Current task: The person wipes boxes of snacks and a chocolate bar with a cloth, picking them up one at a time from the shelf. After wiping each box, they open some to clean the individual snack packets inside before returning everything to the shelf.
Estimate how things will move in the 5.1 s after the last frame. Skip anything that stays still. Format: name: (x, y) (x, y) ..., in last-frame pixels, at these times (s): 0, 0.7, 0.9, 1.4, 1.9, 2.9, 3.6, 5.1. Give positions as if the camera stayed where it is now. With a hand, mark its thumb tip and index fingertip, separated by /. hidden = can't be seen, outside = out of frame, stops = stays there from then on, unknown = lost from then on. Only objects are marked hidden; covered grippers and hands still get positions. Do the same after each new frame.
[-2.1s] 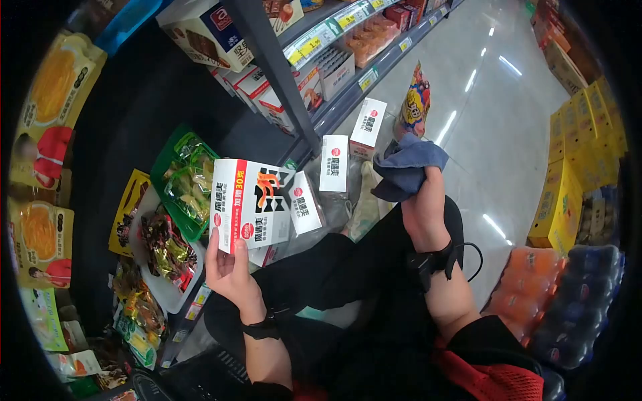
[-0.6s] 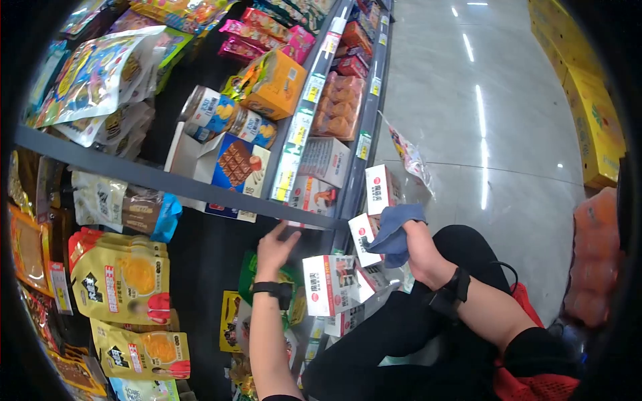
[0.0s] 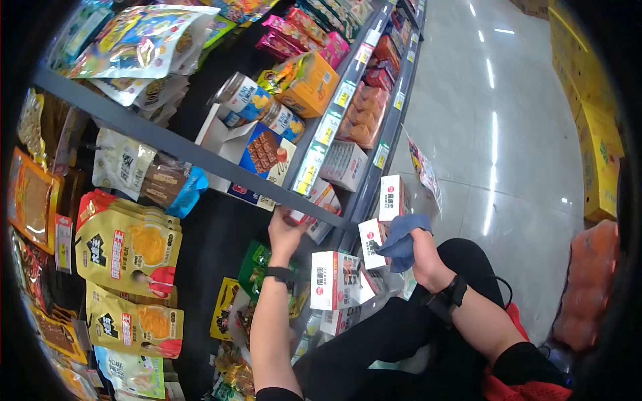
blue-gray cloth: (403, 239) (338, 322) (321, 351) (322, 353) (335, 349) (340, 346) (349, 315) (353, 323)
white and red snack box with bowl picture: (314, 204) (313, 332) (326, 313) (332, 318) (338, 325) (329, 326) (338, 333) (363, 329)
left hand: (310, 221)/(291, 207) (266, 353)/(254, 345) (285, 349)/(273, 338) (290, 351)/(274, 340) (285, 347)/(271, 336) (270, 350)/(262, 339) (269, 345)/(271, 331) (287, 344)/(285, 327)
right hand: (408, 221)/(394, 221) (327, 333)/(315, 313) (323, 354)/(313, 344) (321, 350)/(315, 347) (335, 349)/(327, 345) (337, 342)/(332, 337) (339, 328)/(338, 308) (344, 350)/(340, 318)

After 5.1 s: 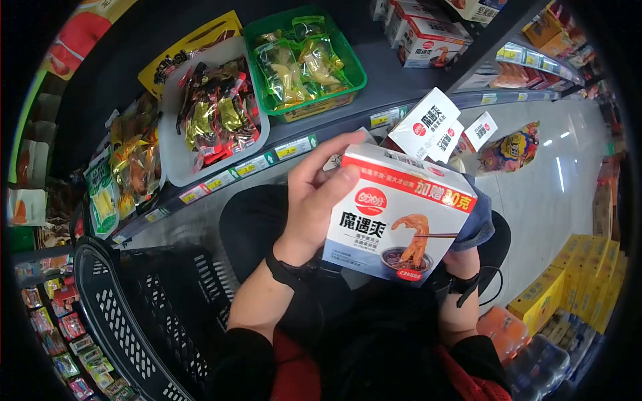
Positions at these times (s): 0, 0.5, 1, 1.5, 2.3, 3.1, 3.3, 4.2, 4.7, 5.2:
blue-gray cloth: (475, 223) (455, 241) (473, 227) (465, 244) (458, 251) (445, 254) (425, 256) (425, 236) (466, 237) (440, 254)
white and red snack box with bowl picture: (397, 216) (381, 198) (387, 212) (395, 200) (312, 209) (346, 263) (346, 265) (364, 237) (395, 235) (388, 244)
left hand: (352, 169)/(357, 135) (318, 144)/(326, 123) (332, 150)/(340, 129) (332, 157)/(329, 131) (256, 141)/(270, 126) (317, 165)/(316, 131) (388, 211)/(379, 169) (250, 221)/(292, 155) (331, 253)/(336, 198) (313, 244)/(320, 183)
right hand: (422, 243)/(432, 193) (393, 241)/(410, 179) (411, 219)/(418, 179) (442, 228)/(436, 184) (431, 284)/(445, 239) (414, 295)/(428, 239) (397, 293)/(408, 246) (386, 272)/(384, 228) (445, 253)/(443, 202) (416, 267)/(412, 225)

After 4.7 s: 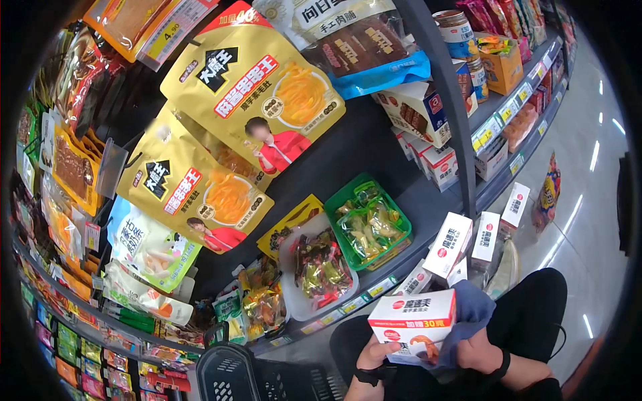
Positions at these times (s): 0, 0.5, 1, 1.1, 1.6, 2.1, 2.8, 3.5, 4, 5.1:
blue-gray cloth: (469, 313) (454, 330) (469, 318) (468, 316) (447, 340) (474, 317) (497, 274) (508, 263) (501, 263) (483, 278)
white and red snack box with black pattern: (449, 246) (449, 246) (449, 246) (449, 246) (449, 246) (449, 246) (449, 246) (449, 246) (449, 245) (418, 178)
white and red snack box with bowl picture: (413, 325) (404, 332) (410, 327) (413, 328) (405, 358) (406, 347) (373, 168) (380, 168) (380, 152) (380, 152)
left hand: (394, 346)/(402, 314) (379, 341)/(387, 307) (396, 339)/(390, 302) (395, 341)/(393, 304) (379, 318)/(398, 302) (419, 385)/(391, 335) (374, 157)/(372, 158) (396, 160)/(390, 157) (458, 268)/(440, 230) (419, 183)/(406, 163)
right hand: (452, 328)/(446, 297) (434, 341)/(429, 317) (439, 344)/(439, 311) (441, 343)/(438, 310) (426, 353)/(410, 339) (443, 342)/(446, 324) (480, 283)/(484, 265) (493, 269)/(496, 254) (485, 278)/(489, 257) (480, 274)/(473, 266)

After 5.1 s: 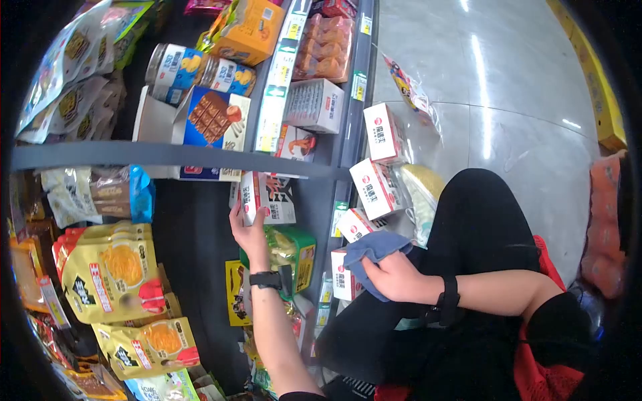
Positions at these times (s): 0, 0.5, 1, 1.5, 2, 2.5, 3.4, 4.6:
white and red snack box with black pattern: (267, 198) (246, 199) stops
white and red snack box with black pattern: (356, 226) (356, 226) (356, 226) (279, 268) (273, 196) (271, 196) (254, 199) (254, 199)
white and red snack box with black pattern: (346, 276) (346, 276) (346, 276) (346, 276) (346, 276) (346, 276) (351, 266) (281, 197)
left hand: (263, 210)/(242, 202) (297, 229)/(300, 222) (377, 245)/(344, 228) (276, 279)/(256, 277) (266, 213)/(250, 202) (272, 219)/(244, 198) (356, 289)/(334, 272) (271, 212)/(256, 209)
right hand: (363, 258)/(354, 252) (364, 254)/(356, 249) (368, 248)/(360, 243) (368, 242)/(360, 238) (365, 242)/(359, 237) (365, 247)/(358, 242) (363, 253)/(358, 257) (364, 247)/(354, 248)

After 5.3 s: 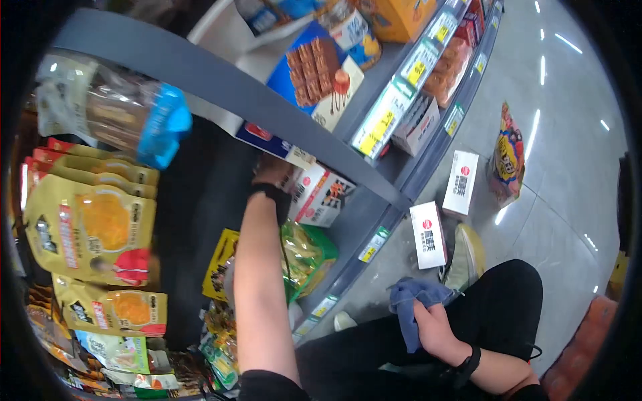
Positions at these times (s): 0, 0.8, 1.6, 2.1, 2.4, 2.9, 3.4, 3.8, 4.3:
blue-gray cloth: (413, 303) (413, 306) (466, 273) (423, 295) (433, 287) (443, 317) (435, 316) (430, 315) (412, 310)
white and red snack box with black pattern: (428, 236) (428, 236) (417, 231) (388, 317) (372, 314) (400, 305) (389, 305) (386, 288) (377, 290)
left hand: (289, 153)/(284, 138) (320, 209)/(305, 165) (425, 256)/(393, 229) (384, 355)/(360, 324) (347, 349)/(326, 320) (358, 333)/(369, 312) (344, 332)/(365, 312) (341, 329)/(356, 308) (352, 324)/(356, 302)
right hand: (410, 299)/(399, 290) (407, 306)/(395, 302) (462, 269)/(457, 256) (405, 310)/(404, 289) (429, 273)/(412, 265) (422, 302)/(404, 285) (386, 336)/(378, 323) (421, 313)/(405, 292) (412, 318)/(404, 284)

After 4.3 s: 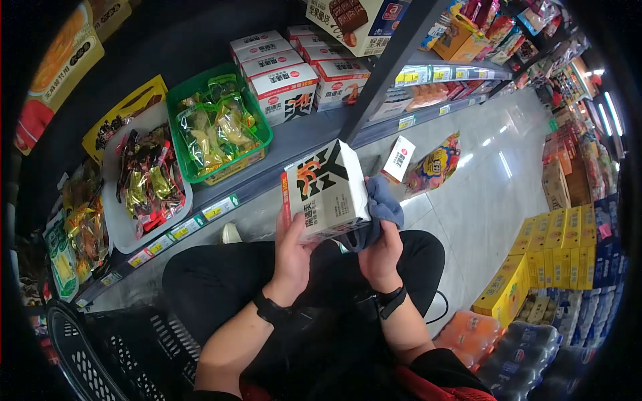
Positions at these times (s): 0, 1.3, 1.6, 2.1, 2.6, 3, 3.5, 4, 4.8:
white and red snack box with black pattern: (325, 192) (329, 213) (329, 213) (330, 212) (330, 212) (320, 205) (336, 188) (313, 192) (341, 185)
left hand: (300, 214)/(300, 197) (308, 218)/(309, 224) (309, 218)/(308, 224) (309, 217)/(310, 220) (308, 217)/(309, 222) (295, 218)/(312, 226) (310, 217)/(308, 203) (339, 239)/(333, 218) (328, 236)/(308, 208)
right hand: (383, 213)/(375, 184) (356, 217)/(362, 200) (356, 219)/(362, 198) (356, 218)/(365, 201) (356, 218)/(363, 200) (346, 230)/(345, 211) (393, 199)/(379, 188) (356, 215)/(357, 191) (402, 208)/(391, 183)

